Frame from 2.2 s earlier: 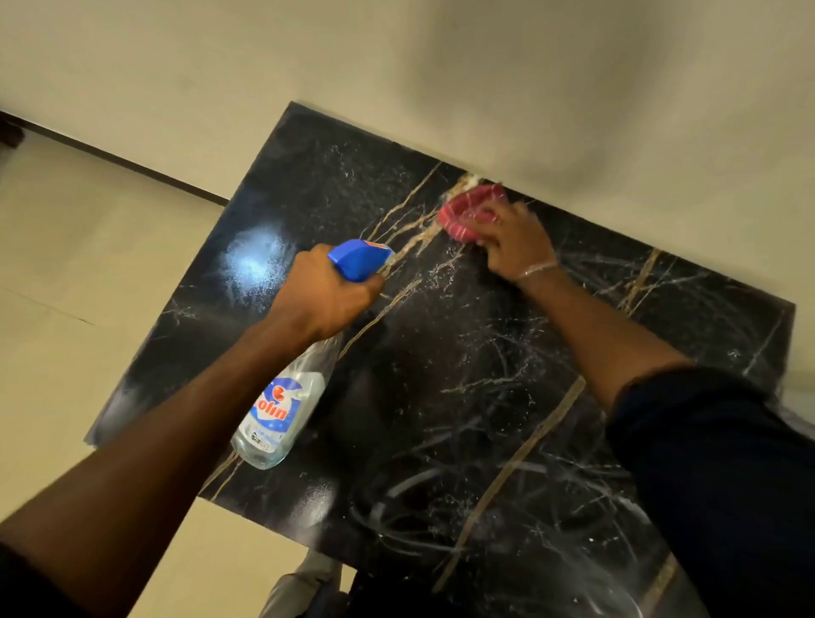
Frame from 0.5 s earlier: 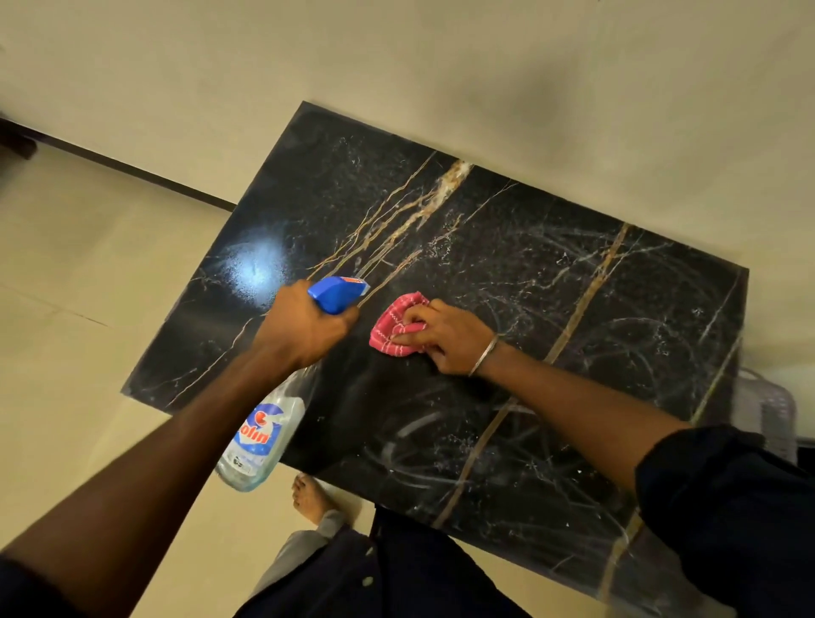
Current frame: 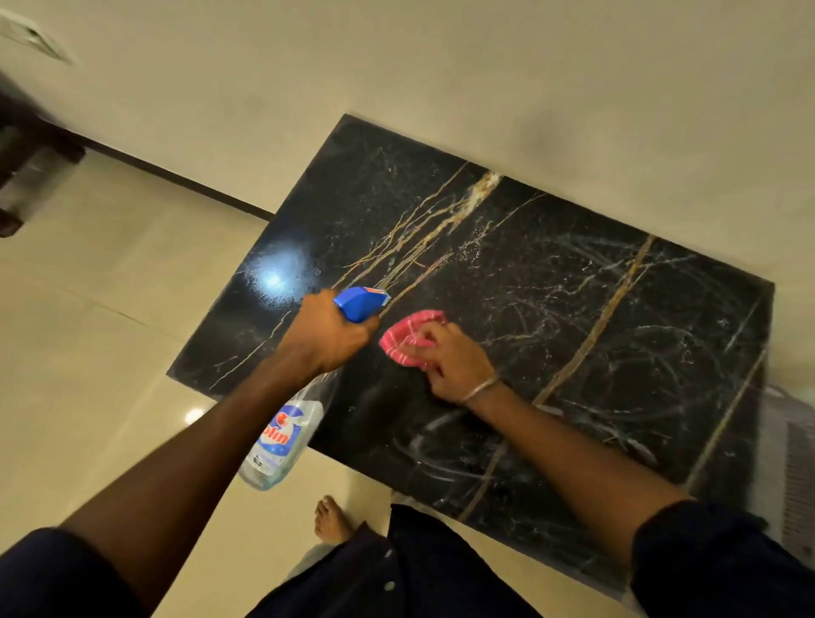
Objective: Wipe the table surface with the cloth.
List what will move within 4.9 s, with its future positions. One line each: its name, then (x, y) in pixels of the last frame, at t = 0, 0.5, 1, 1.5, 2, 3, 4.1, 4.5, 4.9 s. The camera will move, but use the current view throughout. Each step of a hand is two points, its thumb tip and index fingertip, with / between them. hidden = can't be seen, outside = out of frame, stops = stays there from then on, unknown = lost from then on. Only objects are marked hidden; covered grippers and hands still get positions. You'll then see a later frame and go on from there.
clear spray bottle with blue nozzle: (307, 395) (277, 433) (274, 439) (298, 441) (339, 417) (363, 365) (375, 322) (385, 314) (392, 301)
red checked cloth: (413, 336) (423, 325) (395, 361) (404, 409) (388, 454) (437, 403) (481, 292) (511, 218) (471, 262)
left hand: (374, 317)/(362, 316) (346, 356)/(336, 351) (353, 365)/(341, 366) (375, 373)/(364, 368) (414, 361)/(402, 362) (432, 302)/(422, 306) (435, 259)/(421, 263) (449, 253)/(430, 260) (447, 241)/(437, 247)
right hand: (427, 367)/(401, 347) (428, 353)/(410, 331) (406, 398)/(386, 373) (424, 451)/(399, 430) (409, 508)/(382, 479) (467, 436)/(434, 420) (472, 315)/(477, 296) (495, 234)/(501, 210) (462, 284)/(462, 256)

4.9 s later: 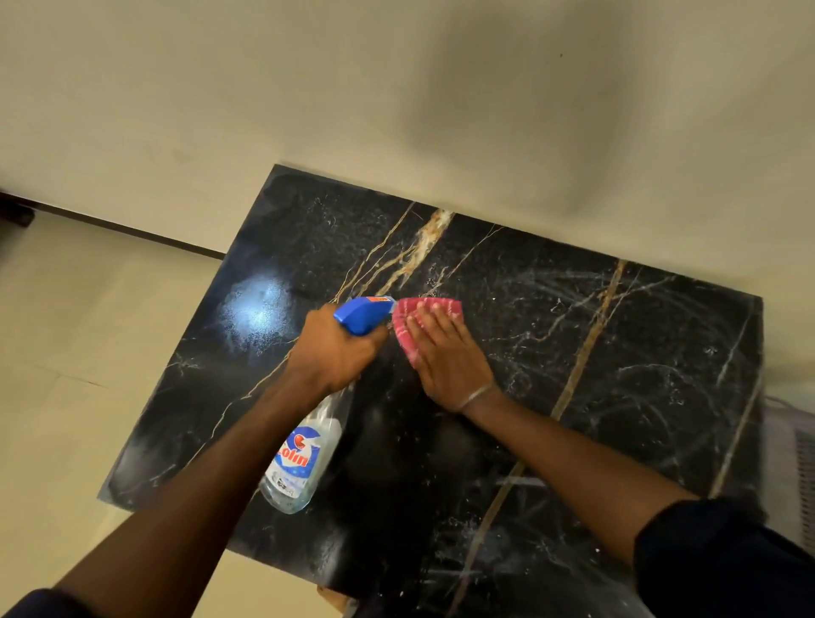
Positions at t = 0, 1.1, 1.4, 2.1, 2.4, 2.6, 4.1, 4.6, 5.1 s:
clear spray bottle with blue nozzle: (322, 412) (422, 352) (410, 334) (416, 320) (435, 327) (449, 329) (463, 322) (449, 341) (422, 371)
red checked cloth: (425, 324) (443, 390) (463, 334) (571, 282) (573, 284) (616, 287) (572, 299) (505, 318) (638, 375)
left hand: (382, 327)/(369, 337) (498, 295)/(483, 297) (485, 268)/(477, 271) (488, 262)/(476, 267) (505, 263)/(497, 263) (516, 265)/(507, 266) (538, 264)/(528, 263) (525, 281)/(512, 282) (498, 319)/(489, 320)
right hand: (417, 351)/(416, 315) (419, 432)/(424, 386) (438, 362)/(449, 322) (531, 295)/(556, 271) (552, 308)/(565, 274) (573, 299)/(600, 274) (559, 329)/(566, 288) (486, 356)/(490, 312) (607, 400)/(618, 372)

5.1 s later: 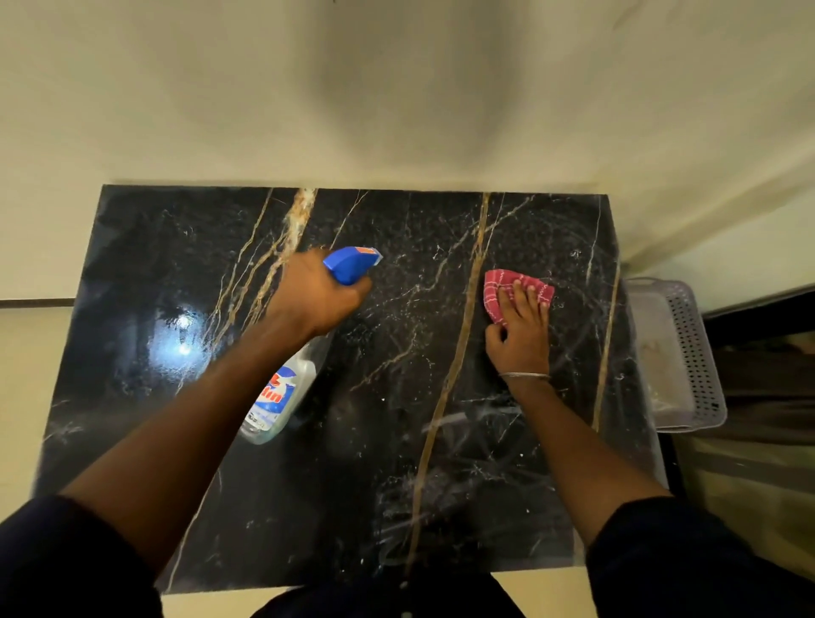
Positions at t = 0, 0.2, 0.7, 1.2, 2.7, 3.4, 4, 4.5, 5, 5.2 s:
clear spray bottle with blue nozzle: (301, 354) (297, 366) (278, 368) (259, 378) (288, 401) (304, 413) (314, 437) (302, 484) (266, 539) (246, 553)
red checked cloth: (517, 293) (517, 290) (375, 295) (409, 261) (396, 350) (439, 372) (454, 372) (539, 366) (533, 377) (425, 402)
left hand: (363, 281)/(349, 285) (365, 302)/(350, 304) (349, 286)/(332, 294) (322, 290)/(309, 298) (354, 318)/(343, 325) (369, 328)/(357, 340) (377, 350)/(365, 362) (368, 401)/(354, 408) (351, 465)/(341, 467) (329, 453)/(313, 478)
right hand: (497, 324)/(503, 295) (487, 314)/(502, 288) (361, 333)/(354, 297) (387, 295)/(389, 256) (401, 396)/(388, 352) (440, 418)/(431, 372) (454, 418)/(446, 372) (518, 400)/(524, 364) (502, 404)/(517, 370) (399, 440)/(406, 397)

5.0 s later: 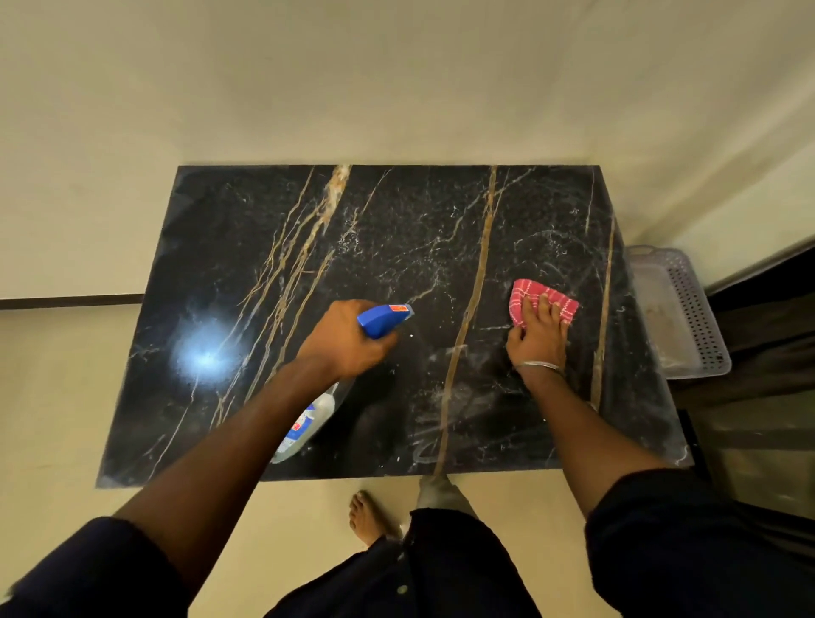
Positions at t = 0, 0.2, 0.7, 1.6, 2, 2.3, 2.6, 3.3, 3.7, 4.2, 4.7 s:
clear spray bottle with blue nozzle: (329, 389) (316, 388) (304, 341) (318, 394) (329, 426) (324, 428) (327, 435) (333, 442) (337, 436) (354, 427) (410, 421)
red checked cloth: (542, 303) (449, 324) (485, 268) (481, 349) (433, 377) (514, 380) (404, 419) (432, 440) (444, 426) (445, 431) (480, 434)
left hand: (394, 336)/(387, 333) (377, 321)/(368, 327) (353, 277)/(345, 281) (384, 337)/(377, 336) (398, 367)/(390, 360) (393, 373)/(386, 359) (397, 376)/(390, 368) (406, 382)/(398, 375) (408, 378)/(398, 371) (429, 372)/(419, 370) (483, 384)/(478, 389)
right hand: (516, 327)/(529, 301) (428, 356)/(433, 322) (450, 292)/(468, 265) (482, 385)/(475, 349) (421, 417)/(419, 376) (493, 413)/(501, 379) (397, 464)/(393, 417) (437, 486)/(424, 442) (418, 466)/(428, 421) (446, 477)/(436, 432) (462, 478)/(465, 431)

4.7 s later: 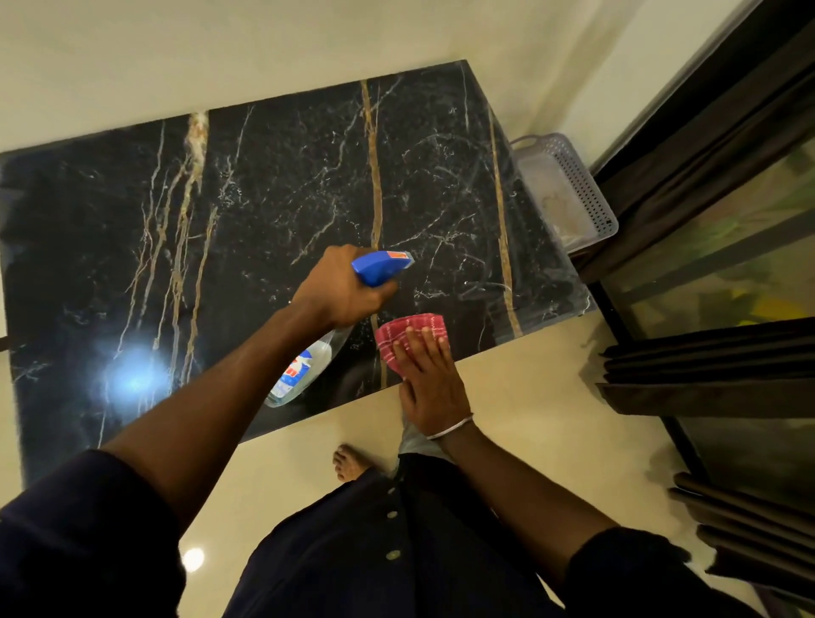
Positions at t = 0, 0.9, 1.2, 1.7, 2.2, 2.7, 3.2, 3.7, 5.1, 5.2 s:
clear spray bottle with blue nozzle: (327, 336) (356, 283) (363, 266) (380, 240) (372, 244) (359, 245) (358, 228) (339, 206) (318, 194) (317, 193)
red checked cloth: (411, 340) (407, 322) (546, 266) (484, 268) (412, 287) (397, 281) (473, 254) (466, 215) (463, 206) (410, 221)
left hand: (389, 282)/(382, 285) (419, 226)/(410, 229) (424, 211)/(414, 213) (439, 191)/(429, 190) (431, 188)/(423, 188) (418, 183)/(408, 187) (415, 177)/(400, 180) (387, 148)/(380, 150) (364, 131)/(357, 129) (363, 132)/(356, 130)
right hand: (406, 383)/(397, 341) (422, 361)/(401, 327) (529, 292)/(534, 266) (487, 301)/(477, 270) (426, 323)/(407, 291) (401, 324)/(385, 286) (460, 289)/(459, 257) (443, 247)/(449, 214) (440, 235)/(453, 204) (399, 252)/(398, 222)

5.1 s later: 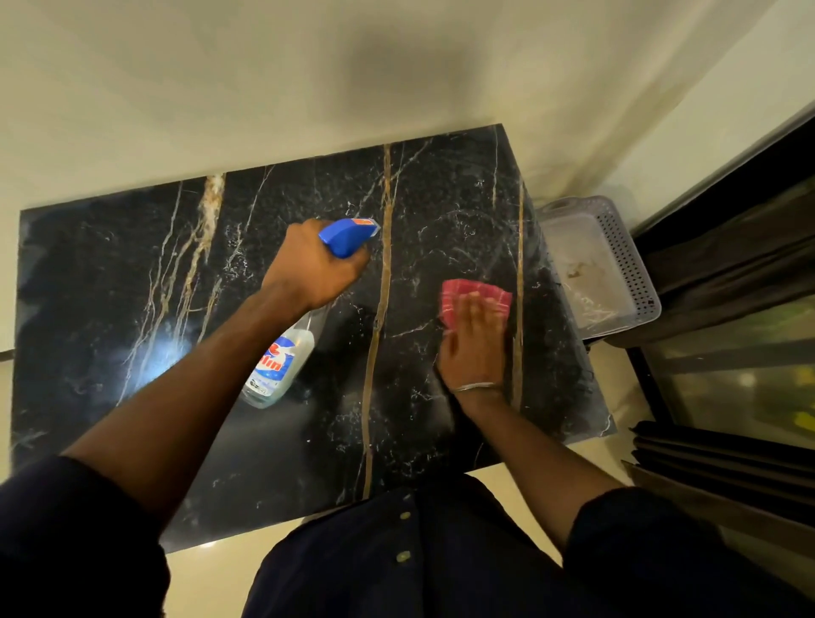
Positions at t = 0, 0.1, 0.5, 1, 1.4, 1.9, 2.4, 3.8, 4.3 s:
clear spray bottle with blue nozzle: (301, 324) (300, 322) (294, 309) (312, 294) (324, 292) (333, 282) (342, 278) (324, 265) (332, 244)
red checked cloth: (475, 303) (415, 315) (510, 279) (429, 320) (422, 304) (479, 305) (469, 309) (480, 231) (468, 227)
left hand: (361, 250)/(350, 256) (359, 250)/(347, 258) (357, 238)/(346, 243) (375, 228)/(363, 232) (386, 227)/(374, 232) (400, 227)/(390, 225) (405, 226)/(398, 225) (381, 207)/(373, 209) (394, 186)/(385, 189)
right hand: (447, 333)/(465, 298) (399, 350)/(403, 314) (493, 305)/(504, 279) (429, 360)/(423, 323) (405, 336)/(411, 300) (469, 337)/(472, 303) (449, 339)/(458, 308) (458, 256)/(468, 227) (455, 251)/(460, 219)

